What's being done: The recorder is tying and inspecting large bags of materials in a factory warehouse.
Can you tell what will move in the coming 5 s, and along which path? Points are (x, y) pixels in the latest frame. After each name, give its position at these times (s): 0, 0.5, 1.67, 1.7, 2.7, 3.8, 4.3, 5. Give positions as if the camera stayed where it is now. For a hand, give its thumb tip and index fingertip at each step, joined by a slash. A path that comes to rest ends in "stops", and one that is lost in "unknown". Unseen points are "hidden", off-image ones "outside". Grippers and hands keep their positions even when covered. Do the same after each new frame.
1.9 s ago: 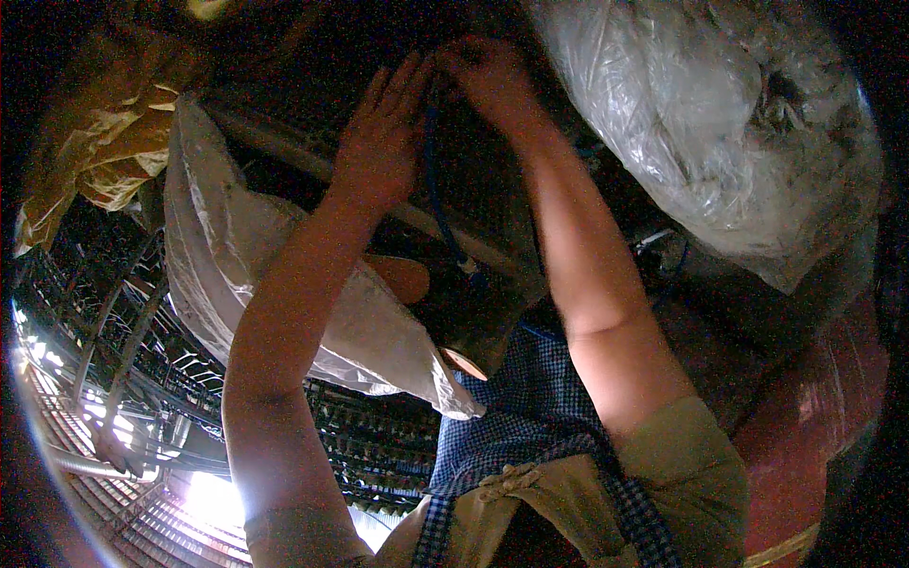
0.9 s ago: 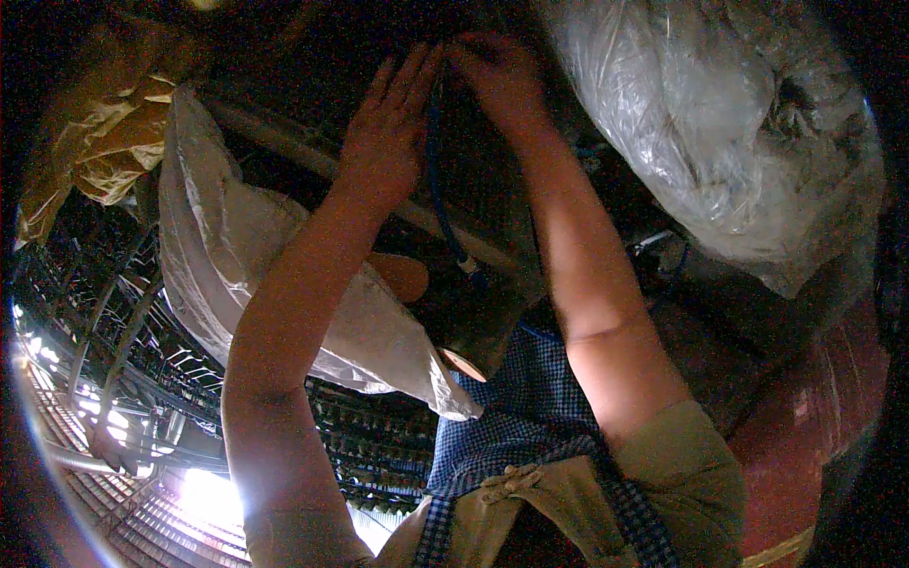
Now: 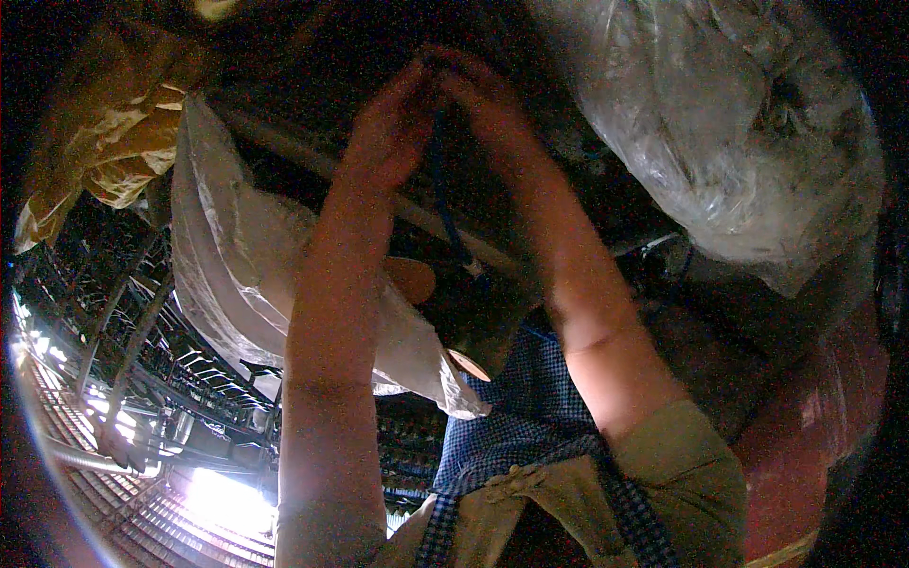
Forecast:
left hand: (411, 61)/(433, 56) (435, 73)/(442, 66) (434, 86)/(447, 73) (435, 85)/(449, 72) (454, 20)/(457, 15) (394, 58)/(419, 49) (443, 64)/(451, 48) (436, 60)/(455, 48)
right hand: (440, 77)/(430, 56) (444, 51)/(425, 51) (439, 53)/(423, 67) (441, 50)/(422, 65) (433, 43)/(453, 25) (474, 60)/(434, 48) (462, 62)/(443, 56) (462, 68)/(437, 65)

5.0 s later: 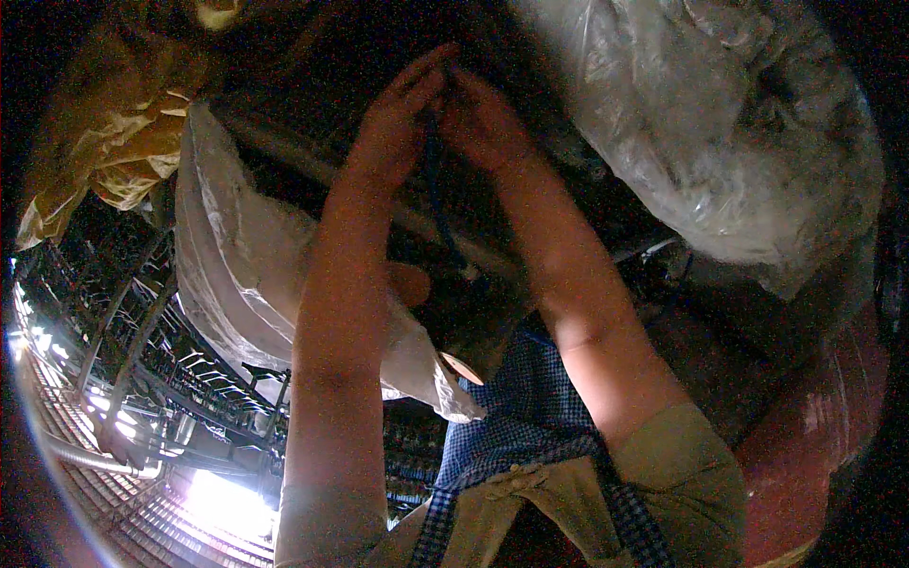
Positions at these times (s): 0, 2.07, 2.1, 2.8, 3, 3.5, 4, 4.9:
left hand: (434, 68)/(453, 56) (436, 79)/(431, 59) (436, 79)/(433, 59) (437, 94)/(438, 81) (435, 97)/(439, 82) (401, 71)/(418, 77) (412, 99)/(404, 88) (381, 81)/(388, 81)
right hand: (460, 76)/(436, 72) (427, 82)/(434, 47) (422, 89)/(440, 43) (466, 50)/(416, 66) (478, 50)/(418, 64) (473, 54)/(418, 74) (490, 55)/(434, 47) (491, 60)/(455, 52)

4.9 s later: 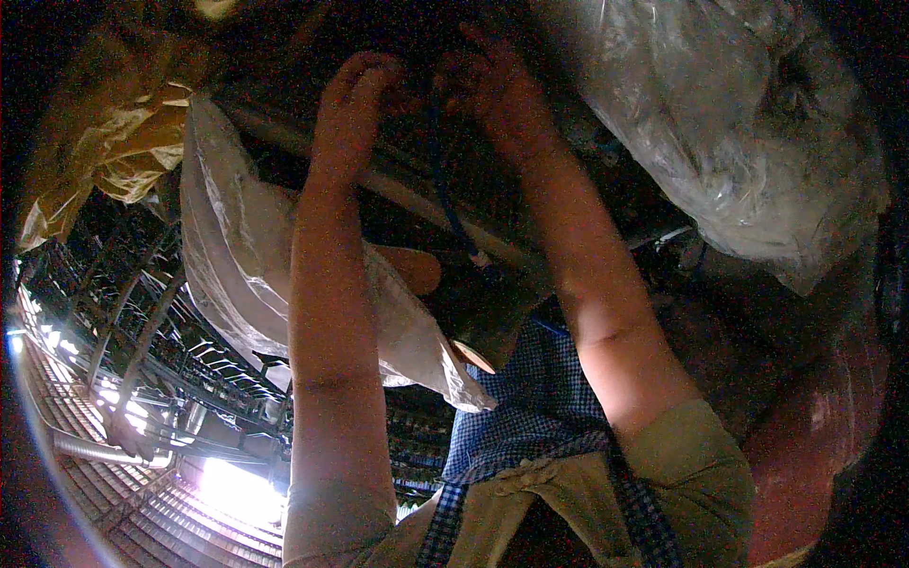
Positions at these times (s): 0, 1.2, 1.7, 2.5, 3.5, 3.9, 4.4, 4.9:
left hand: (385, 65)/(392, 65) (425, 45)/(443, 35) (427, 64)/(416, 47) (424, 68)/(419, 56) (426, 60)/(423, 58) (423, 63)/(423, 57) (422, 65)/(421, 59) (426, 67)/(418, 62)
right hand: (498, 42)/(461, 35) (441, 45)/(438, 50) (446, 58)/(431, 59) (445, 72)/(437, 73) (441, 61)/(448, 56) (443, 59)/(447, 54) (444, 61)/(443, 59) (441, 64)/(442, 64)

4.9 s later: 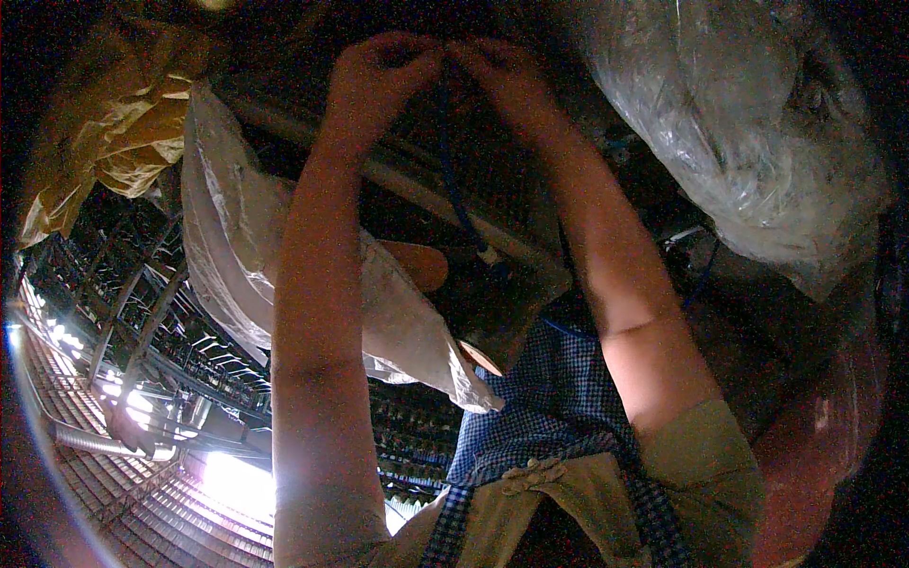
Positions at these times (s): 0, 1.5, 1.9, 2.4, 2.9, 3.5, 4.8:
left hand: (438, 57)/(429, 52) (435, 64)/(425, 59) (431, 61)/(423, 56) (412, 46)/(425, 48) (406, 47)/(429, 49) (412, 19)/(430, 28) (429, 44)/(435, 34)
right hand: (453, 55)/(454, 55) (449, 59)/(445, 58) (449, 61)/(449, 61) (462, 57)/(441, 63) (450, 58)/(432, 61) (431, 36)/(415, 32) (433, 32)/(436, 23)

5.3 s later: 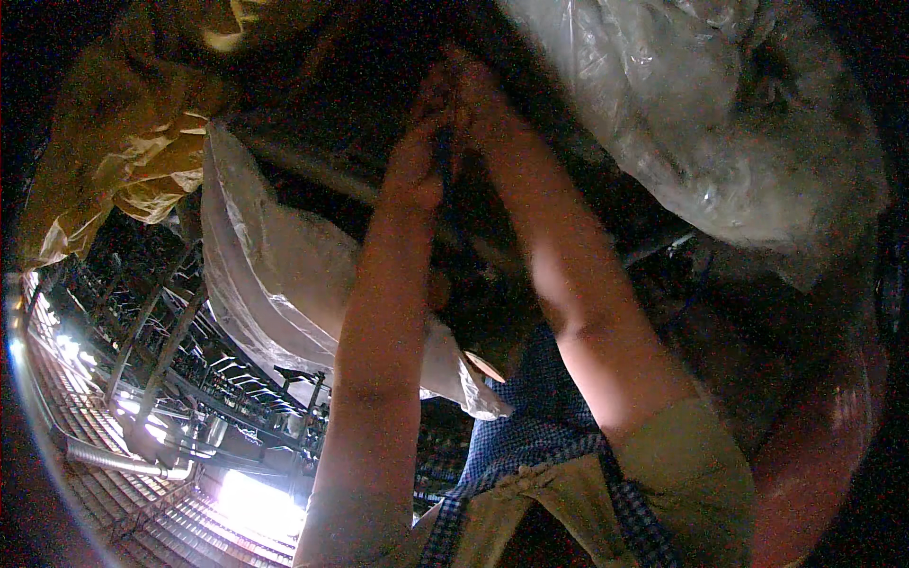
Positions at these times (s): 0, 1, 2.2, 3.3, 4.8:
left hand: (441, 103)/(442, 78) (420, 88)/(438, 80) (430, 99)/(448, 90) (423, 99)/(431, 88) (434, 105)/(418, 99)
right hand: (439, 47)/(419, 82) (434, 65)/(415, 77) (404, 78)/(405, 84) (423, 66)/(403, 67) (455, 94)/(450, 86)

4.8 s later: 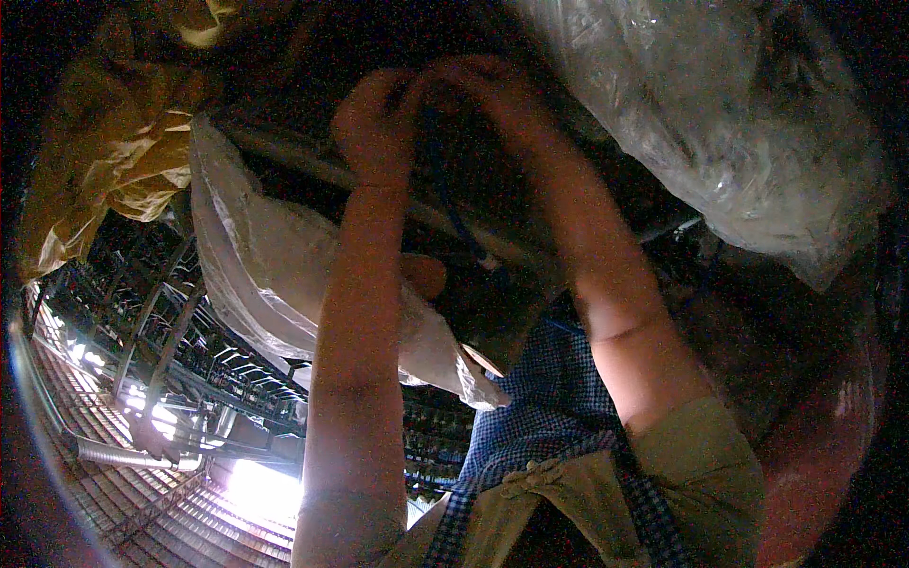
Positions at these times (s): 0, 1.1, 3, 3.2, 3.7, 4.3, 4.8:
left hand: (424, 85)/(407, 79) (427, 87)/(411, 83) (435, 85)/(422, 80) (431, 80)/(421, 76) (434, 78)/(420, 74) (437, 75)/(434, 66) (434, 76)/(440, 80)
right hand: (445, 73)/(442, 66) (448, 74)/(442, 70) (453, 81)/(449, 71) (454, 74)/(448, 68) (454, 82)/(455, 70) (483, 61)/(480, 59) (442, 85)/(436, 63)

